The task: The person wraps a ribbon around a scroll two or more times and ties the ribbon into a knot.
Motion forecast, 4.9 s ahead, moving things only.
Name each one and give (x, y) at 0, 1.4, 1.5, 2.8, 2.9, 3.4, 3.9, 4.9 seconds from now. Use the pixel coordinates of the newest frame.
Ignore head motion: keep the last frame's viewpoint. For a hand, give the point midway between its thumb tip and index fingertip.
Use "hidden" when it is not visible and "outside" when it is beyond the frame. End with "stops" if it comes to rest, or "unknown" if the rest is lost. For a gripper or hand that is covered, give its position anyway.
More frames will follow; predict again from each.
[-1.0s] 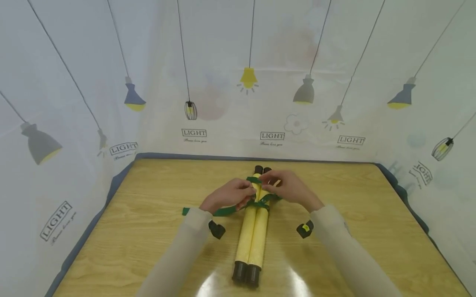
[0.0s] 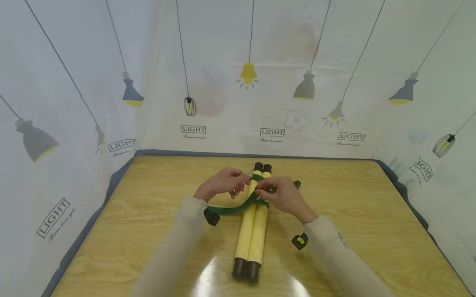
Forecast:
left hand: (250, 180) (247, 179) (246, 178) (207, 184) (204, 186) (215, 208) (254, 235) (253, 193)

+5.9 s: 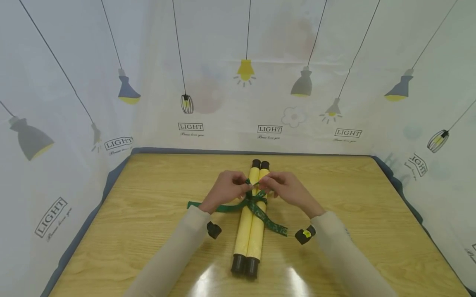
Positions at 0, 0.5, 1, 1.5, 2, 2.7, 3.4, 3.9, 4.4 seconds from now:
green ribbon: (252, 200) (253, 200) (253, 200) (253, 200) (252, 200) (251, 199) (256, 203) (260, 205) (263, 201)
left hand: (251, 185) (247, 183) (245, 182) (241, 179) (237, 182) (242, 183) (252, 202) (256, 201) (258, 194)
right hand: (261, 181) (266, 213) (275, 218) (295, 223) (307, 231) (295, 205) (258, 183) stops

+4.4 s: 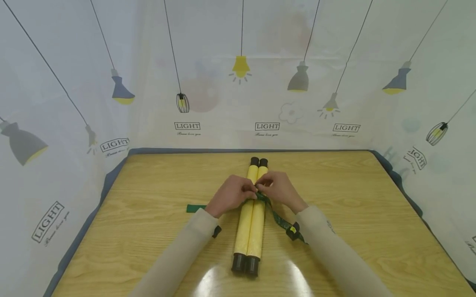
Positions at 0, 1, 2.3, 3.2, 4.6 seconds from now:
left hand: (257, 192) (252, 186) (250, 178) (238, 179) unknown
right hand: (256, 183) (259, 183) (262, 187) (276, 185) unknown

